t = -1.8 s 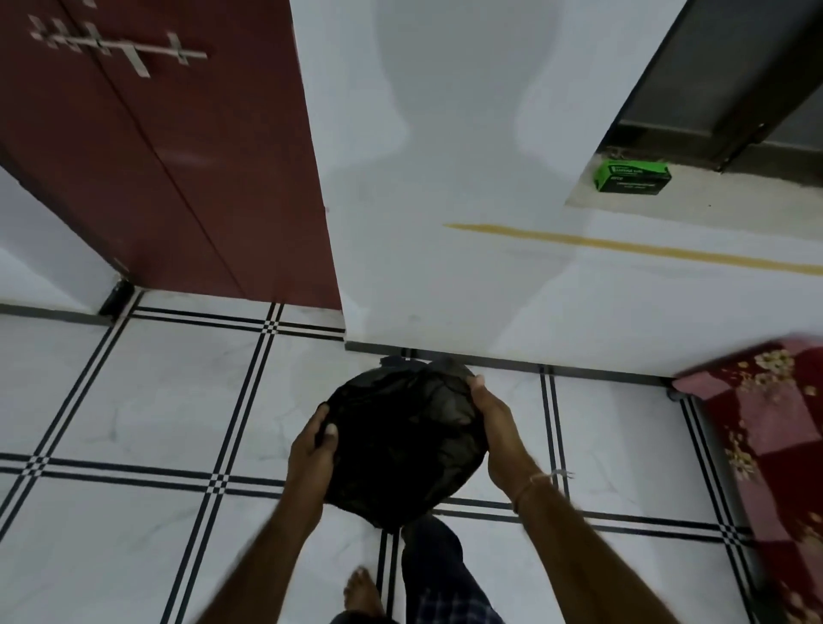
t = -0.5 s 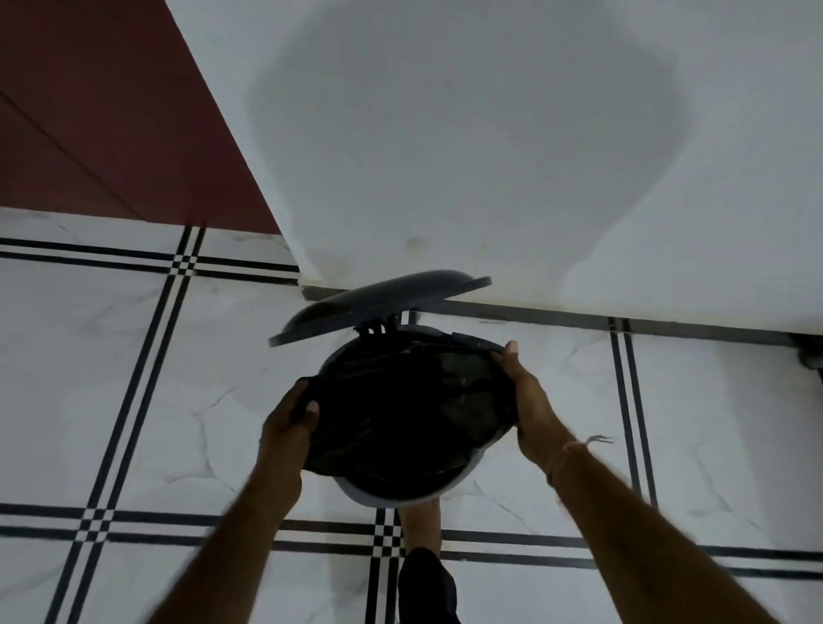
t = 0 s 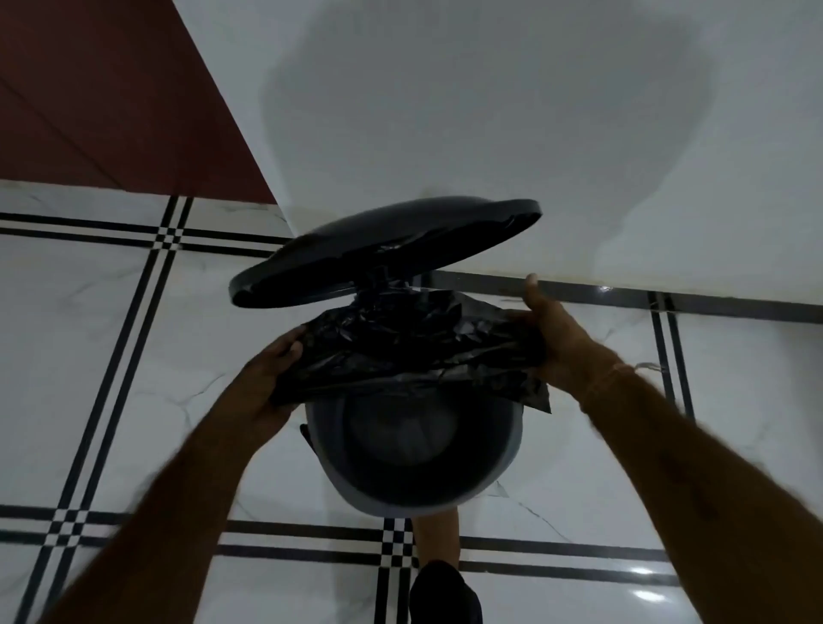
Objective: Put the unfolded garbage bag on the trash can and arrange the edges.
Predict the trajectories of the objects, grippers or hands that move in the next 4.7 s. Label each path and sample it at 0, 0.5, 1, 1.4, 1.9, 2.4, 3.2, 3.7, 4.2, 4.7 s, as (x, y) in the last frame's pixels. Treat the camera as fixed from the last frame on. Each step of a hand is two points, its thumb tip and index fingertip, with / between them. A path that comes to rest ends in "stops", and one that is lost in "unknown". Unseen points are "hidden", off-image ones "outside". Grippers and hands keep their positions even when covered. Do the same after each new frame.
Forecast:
black garbage bag: (411, 347) (376, 402) (425, 381) (407, 331) (413, 372) (414, 382) (409, 402) stops
left hand: (300, 346)/(319, 328) (252, 403)/(276, 354) (319, 383)/(335, 342) (298, 327)/(316, 306) (301, 394)/(314, 397) (309, 445)/(317, 446) (332, 487)/(350, 480) (346, 473)/(351, 478) (324, 458)/(340, 463) (301, 425)/(323, 429)
right hand: (529, 273)/(481, 319) (466, 368)/(442, 366) (586, 317)/(520, 330) (553, 260)/(501, 290) (549, 345)/(515, 360) (534, 419)/(518, 418) (489, 483)/(470, 474) (511, 446)/(494, 444) (552, 416)/(532, 409) (514, 400)/(522, 394)

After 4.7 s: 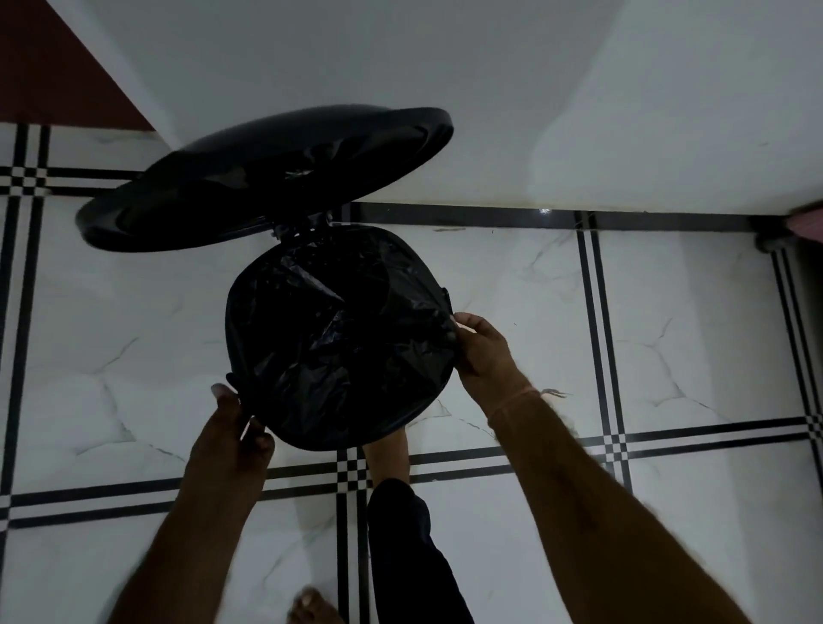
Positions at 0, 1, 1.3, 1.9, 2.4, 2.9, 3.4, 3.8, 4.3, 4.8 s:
left hand: (224, 380)/(248, 381) (239, 261)/(246, 279) (248, 263)/(261, 269) (213, 308)/(251, 314) (189, 370)/(240, 373) (276, 403)/(292, 394) (283, 414)/(289, 412) (287, 414)/(291, 415) (246, 408)/(274, 396) (298, 421)/(297, 415)
right hand: (445, 329)/(452, 323) (377, 219)/(382, 237) (373, 206)/(379, 236) (420, 243)/(404, 272) (471, 258)/(458, 291) (462, 338)/(432, 344) (327, 341)/(327, 335) unknown

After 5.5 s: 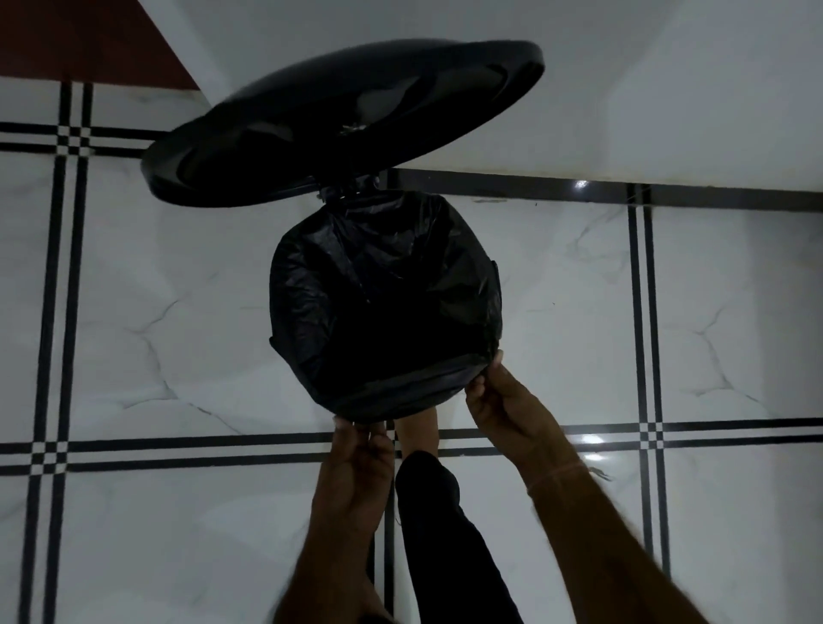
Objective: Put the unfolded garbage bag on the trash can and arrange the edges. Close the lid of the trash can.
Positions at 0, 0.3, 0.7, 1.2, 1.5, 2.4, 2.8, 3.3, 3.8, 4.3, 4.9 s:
left hand: (358, 415)/(362, 407) (359, 391)/(361, 387) (283, 350)/(307, 348) (287, 366)/(324, 357) (317, 393)/(350, 384) (269, 223)/(279, 269) (269, 224)/(278, 267) (263, 221)/(280, 273) (246, 276)/(256, 302) (316, 374)/(329, 365) (301, 381)/(344, 376)
right hand: (495, 352)/(476, 351) (467, 360)/(461, 356) (502, 286)/(480, 302) (507, 305)/(472, 319) (505, 323)/(463, 337) (454, 169)/(456, 202) (346, 239)/(355, 224) (306, 301)/(308, 299) (417, 304)/(409, 281) (505, 305)/(483, 310) (504, 315)/(471, 329)

